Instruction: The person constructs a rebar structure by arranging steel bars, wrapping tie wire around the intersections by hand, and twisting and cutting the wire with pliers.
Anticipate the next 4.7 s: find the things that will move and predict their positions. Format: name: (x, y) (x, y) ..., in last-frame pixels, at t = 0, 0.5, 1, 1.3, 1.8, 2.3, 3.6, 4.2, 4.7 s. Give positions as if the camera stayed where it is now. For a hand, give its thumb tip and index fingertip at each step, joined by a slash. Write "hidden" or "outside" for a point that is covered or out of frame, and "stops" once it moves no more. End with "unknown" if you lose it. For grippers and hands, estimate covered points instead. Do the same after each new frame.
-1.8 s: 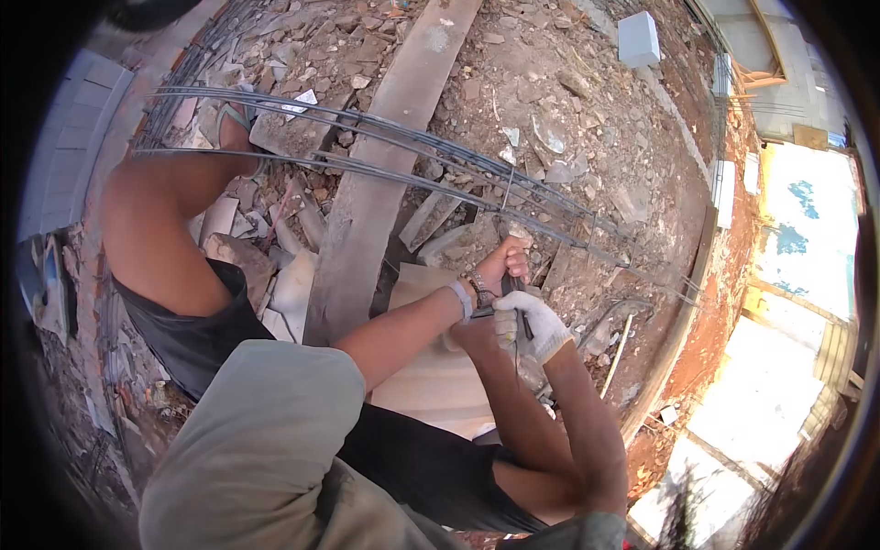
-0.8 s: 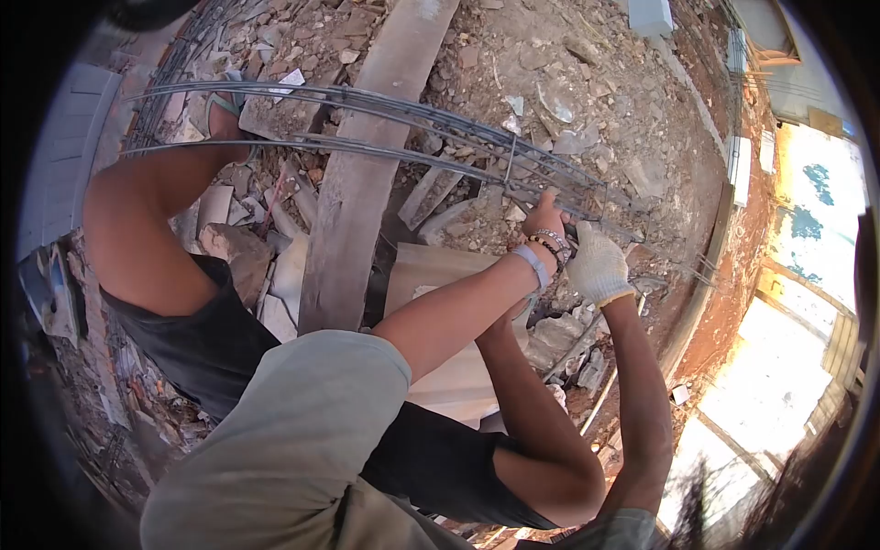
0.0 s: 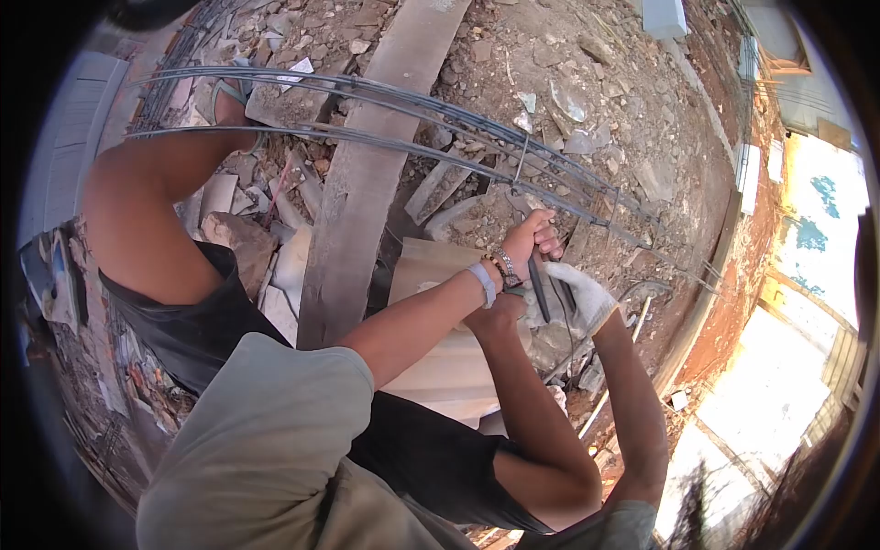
pliers with black and orange handles: (539, 257) (553, 253) (570, 243) (574, 230) (566, 228) (538, 253) (530, 234) (493, 238) (448, 234)
thin dark tie wire: (567, 323) hidden hidden hidden hidden hidden hidden hidden (448, 354)
left hand: (551, 211)/(537, 229) (556, 199)/(557, 213) (569, 198)/(554, 212) (579, 198)/(564, 208) (563, 193)/(563, 212) (551, 218)/(539, 233) (543, 224)/(536, 240) (502, 204)/(486, 230) (433, 217)/(427, 232)
right hand: (549, 270)/(535, 265) (548, 278)/(560, 271) (569, 266)/(585, 248) (577, 252)/(583, 231) (571, 253)/(583, 238) (530, 300)/(539, 299) (505, 280)/(532, 268) (476, 266)/(495, 256) (424, 286)/(424, 285)

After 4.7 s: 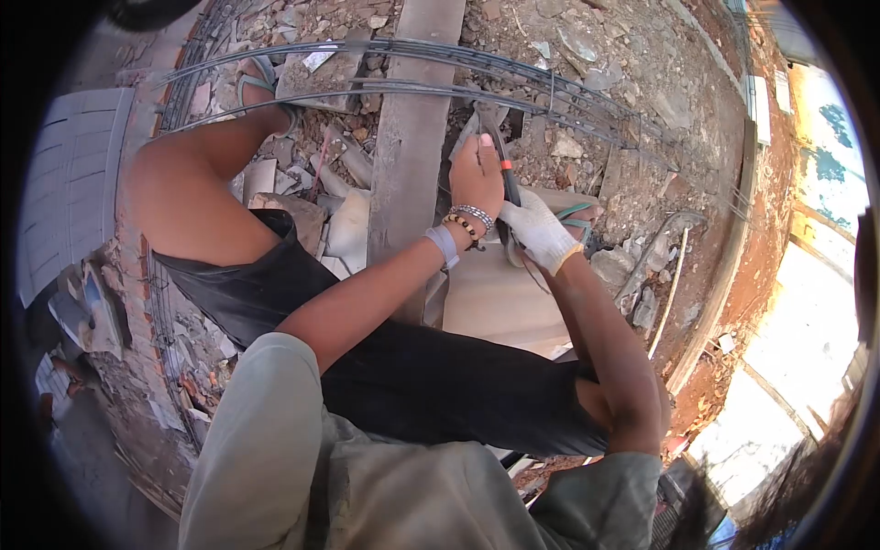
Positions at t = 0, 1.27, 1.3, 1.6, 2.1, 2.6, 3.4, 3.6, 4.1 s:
pliers with black and orange handles: (499, 165) (387, 216) stops
thin dark tie wire: (524, 264) (464, 291) (471, 279) (441, 178) (467, 183) (429, 168) (397, 130) (397, 128) (436, 106)
left hand: (492, 137)/(486, 155) (354, 174)/(367, 186) (364, 173)/(375, 185) (408, 125)/(415, 140) (347, 100)/(348, 70) (338, 90)/(353, 78) (362, 81)/(343, 85) (363, 83)/(347, 87) (366, 84)/(353, 87)
right hand: (491, 204)/(488, 207) (516, 183)/(515, 158) (523, 185)/(519, 156) (441, 198)/(436, 180) (464, 187)/(453, 177) (428, 173)/(420, 162) (397, 142)/(387, 137) (394, 136)/(388, 129) (437, 126)/(432, 116)

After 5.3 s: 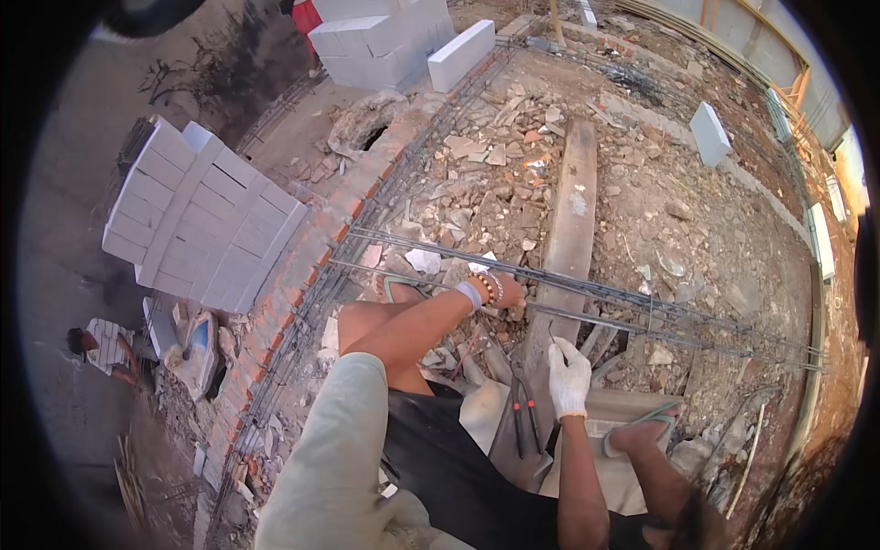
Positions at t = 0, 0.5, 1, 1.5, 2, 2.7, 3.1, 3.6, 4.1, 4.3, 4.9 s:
pliers with black and orange handles: (524, 404) (524, 404) (524, 404) (524, 404) (524, 404) (524, 404) (524, 404) (524, 404) (524, 404) (530, 401) (531, 357)
thin dark tie wire: (554, 340) (538, 327) (528, 307) (528, 305) (538, 303) (529, 304) (532, 306) (533, 307) hidden hidden hidden
left hand: (524, 306)/(509, 303) (524, 306)/(512, 304) (527, 303)/(513, 311) (524, 304)/(533, 300) (507, 301)/(541, 298) (521, 304)/(541, 295) (537, 305)/(520, 309) (538, 306)/(532, 311) (539, 304)/(519, 311) stops
right hand: (556, 348)/(557, 342) (539, 333)/(540, 330) (532, 310)/(527, 307) (531, 310)/(528, 308) (547, 299)/(529, 303) (531, 305)/(525, 311) (531, 308)/(522, 318) (530, 351)/(541, 353) (519, 425)/(533, 405) (535, 424)/(542, 404) (532, 387)/(533, 366)

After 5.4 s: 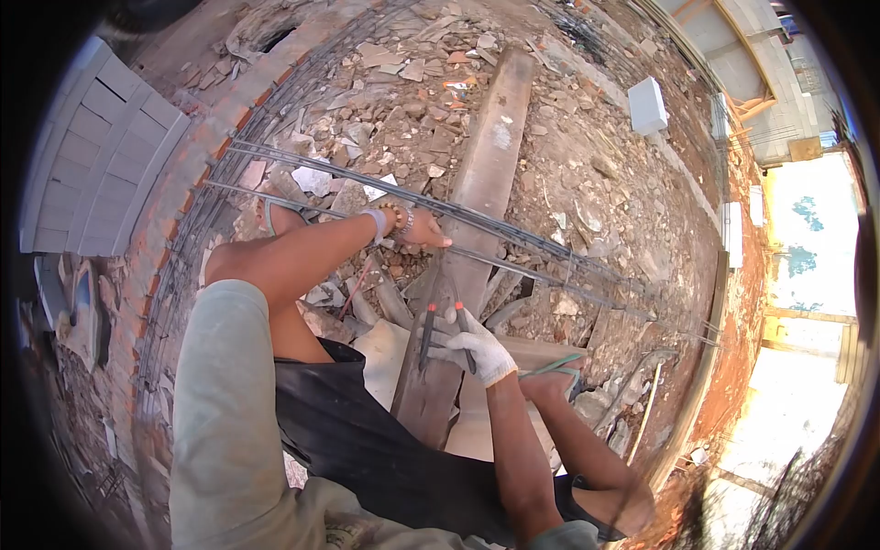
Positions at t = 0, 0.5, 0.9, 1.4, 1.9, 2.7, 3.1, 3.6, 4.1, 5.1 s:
pliers with black and orange handles: (444, 307) (436, 301) (438, 330) (434, 313) (432, 303) (423, 302) (430, 305) (427, 307) (434, 308) (440, 311)
thin dark tie wire: hidden (369, 219) hidden hidden hidden (442, 291) (475, 304) (475, 300) (478, 306) hidden
left hand: (451, 242)/(421, 249) (451, 245)/(432, 250) (451, 248)/(435, 251) (452, 247)/(428, 252) (453, 247)/(432, 251) (450, 249)/(428, 253) (452, 247)/(427, 252) (446, 287)/(416, 302) (451, 262)/(462, 275) (463, 265)/(442, 278)
right hand: (454, 345)/(454, 319) (442, 345)/(436, 312) (444, 370)/(437, 343) (441, 352)/(441, 323) (431, 342)/(432, 311) (422, 308)/(406, 304) (447, 307)/(420, 306) (432, 312)/(421, 310) (435, 317)/(424, 314) (461, 356)/(454, 330)

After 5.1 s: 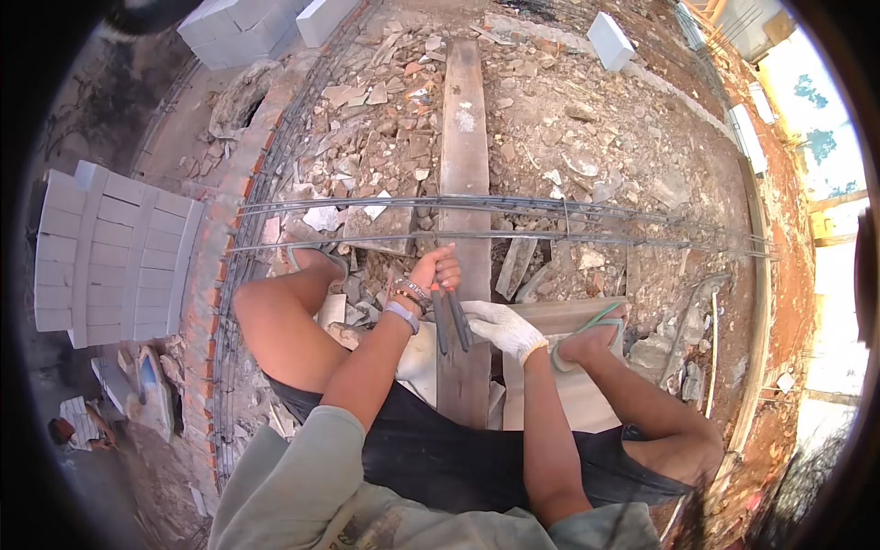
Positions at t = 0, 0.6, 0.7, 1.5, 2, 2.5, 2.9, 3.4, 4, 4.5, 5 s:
pliers with black and orange handles: (445, 291) (446, 288) (439, 288) (452, 288) (453, 284) (461, 281) (462, 279) (440, 291) (467, 282) (453, 289) (449, 289)
left hand: (452, 244)/(436, 261) (455, 249)/(449, 258) (450, 250)/(448, 261) (464, 253)/(455, 269) (457, 255)/(456, 265) (459, 254)/(462, 266) (461, 252)/(463, 265) (458, 253)/(450, 270) (470, 247)/(465, 261) (462, 250)/(463, 276) (460, 259)/(462, 275)
right hand: (466, 324)/(460, 304) (426, 310)/(434, 305) (433, 298)/(423, 303) (443, 308)/(458, 303) (438, 305)/(443, 315) (458, 322)/(465, 322) (458, 317)/(464, 318) (439, 300)/(429, 308) (460, 308)/(481, 286) (444, 316)/(465, 301) (440, 313)/(453, 312)

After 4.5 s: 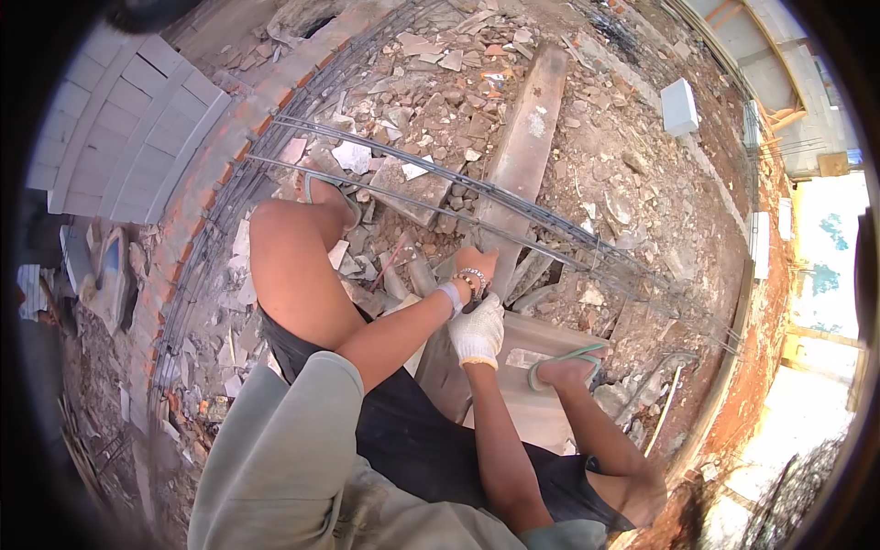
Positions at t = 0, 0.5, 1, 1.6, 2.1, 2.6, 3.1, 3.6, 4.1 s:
pliers with black and orange handles: (477, 282) (474, 281) (475, 285) (467, 283) (467, 282) (462, 284) (460, 284) (469, 280) (452, 273)
left hand: (498, 247)/(489, 272) (495, 256)/(489, 271) (487, 259)/(484, 275) (487, 264)/(476, 275) (488, 259)/(480, 268) (478, 265)/(469, 274) (483, 260)/(472, 274) (486, 257)/(477, 272) (468, 298)/(454, 302)
right hand: (462, 306)/(485, 298) (460, 302)/(469, 304) (458, 305)/(459, 306) (444, 298)/(441, 301) (452, 298)/(444, 304) (441, 295)/(448, 309) (446, 296)/(448, 307) (443, 301)/(451, 313) (440, 283)/(418, 281)

